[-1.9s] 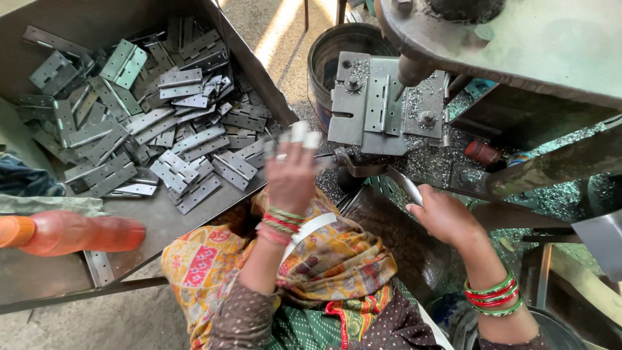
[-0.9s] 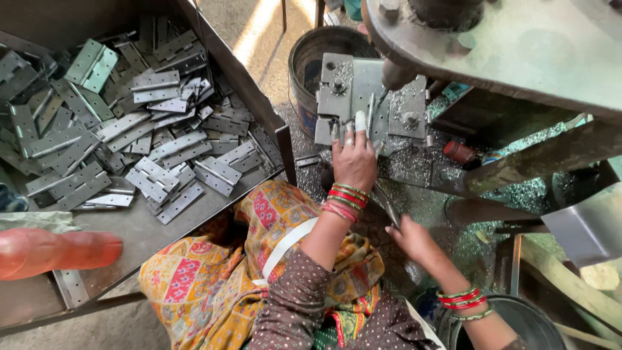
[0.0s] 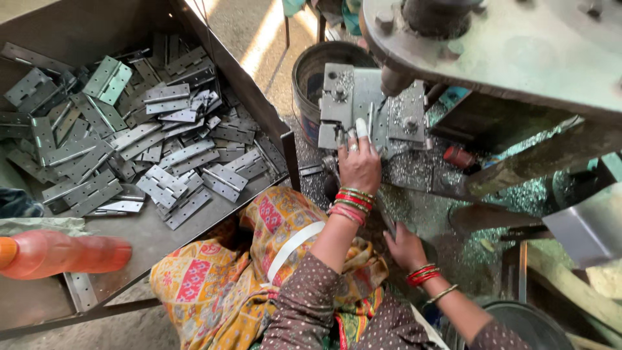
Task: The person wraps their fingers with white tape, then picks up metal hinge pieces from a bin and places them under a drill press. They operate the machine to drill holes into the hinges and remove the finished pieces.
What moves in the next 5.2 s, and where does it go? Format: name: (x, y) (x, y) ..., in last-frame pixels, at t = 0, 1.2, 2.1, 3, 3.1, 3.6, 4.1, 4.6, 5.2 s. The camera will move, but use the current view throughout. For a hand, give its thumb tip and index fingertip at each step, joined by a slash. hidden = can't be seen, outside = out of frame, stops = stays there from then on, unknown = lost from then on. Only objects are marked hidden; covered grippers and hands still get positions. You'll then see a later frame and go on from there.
steel butt hinge: (370, 124) (371, 115) (375, 99) (375, 141) (377, 151) (352, 129) (374, 132) (372, 129) (373, 127)
metal drill press lever: (388, 222) (395, 215) (391, 219) (394, 203) (396, 201) (393, 205) (397, 206) (385, 220) (388, 221)
left hand: (371, 149)/(364, 139) (368, 144)/(364, 141) (370, 142)/(368, 137) (366, 175)/(368, 159) (366, 170)/(367, 155) (372, 144)/(370, 132) (374, 159)/(367, 151) (369, 152)/(363, 144) (367, 155)/(363, 145)
right hand: (384, 234)/(395, 227) (392, 228)/(405, 222) (387, 234)/(399, 228) (400, 206)/(410, 196) (402, 207)/(412, 196) (399, 209)/(408, 200) (397, 212)/(407, 202) (383, 234)/(395, 227) (382, 231)/(394, 226)

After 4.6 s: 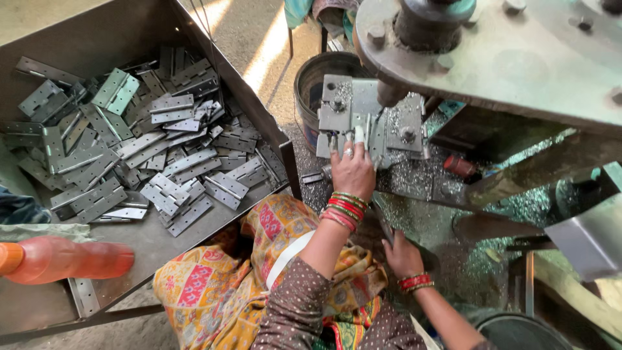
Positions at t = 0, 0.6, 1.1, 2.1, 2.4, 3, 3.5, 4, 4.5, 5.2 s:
steel butt hinge: (368, 137) (369, 135) (367, 122) (367, 99) (369, 102) (360, 109) (360, 109) (360, 109) (365, 91) (366, 91)
steel butt hinge: (225, 190) (225, 190) (225, 190) (225, 190) (225, 190) (225, 190) (222, 187) (268, 168) (366, 142) (366, 143)
metal drill press lever: (386, 227) (389, 228) (388, 228) (387, 219) (390, 229) (401, 223) (402, 223) (396, 220) stops
left hand: (367, 160)/(362, 152) (365, 162)/(361, 153) (366, 150)/(362, 145) (365, 142)/(363, 139) (364, 137)/(364, 137) (367, 164)/(364, 146) (235, 200)/(232, 194) (264, 187)/(260, 177) (364, 170)/(361, 158) (364, 170)/(360, 157)
right hand: (383, 242)/(395, 234) (383, 239)/(395, 233) (382, 236)/(394, 230) (383, 231)/(395, 224) (386, 240)/(400, 233) (394, 239)/(410, 238) (396, 238)/(415, 235) (389, 235)/(408, 233) (387, 235)/(406, 231) (392, 237)/(408, 231)

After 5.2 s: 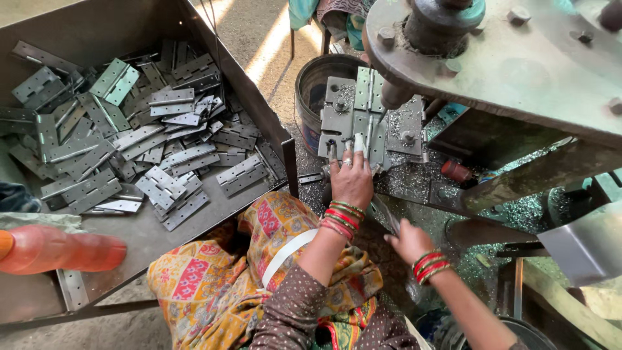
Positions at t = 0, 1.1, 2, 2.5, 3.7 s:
steel butt hinge: (368, 139) (369, 115) (371, 109) (368, 108) (349, 148)
left hand: (365, 167)/(361, 154) (367, 146)/(365, 145) (360, 134)/(360, 137) (355, 136)/(357, 135) (366, 174)/(339, 154)
right hand: (388, 236)/(404, 231) (384, 239)/(402, 236) (385, 242)/(403, 238) (384, 235)/(398, 230) (388, 226)/(398, 216)

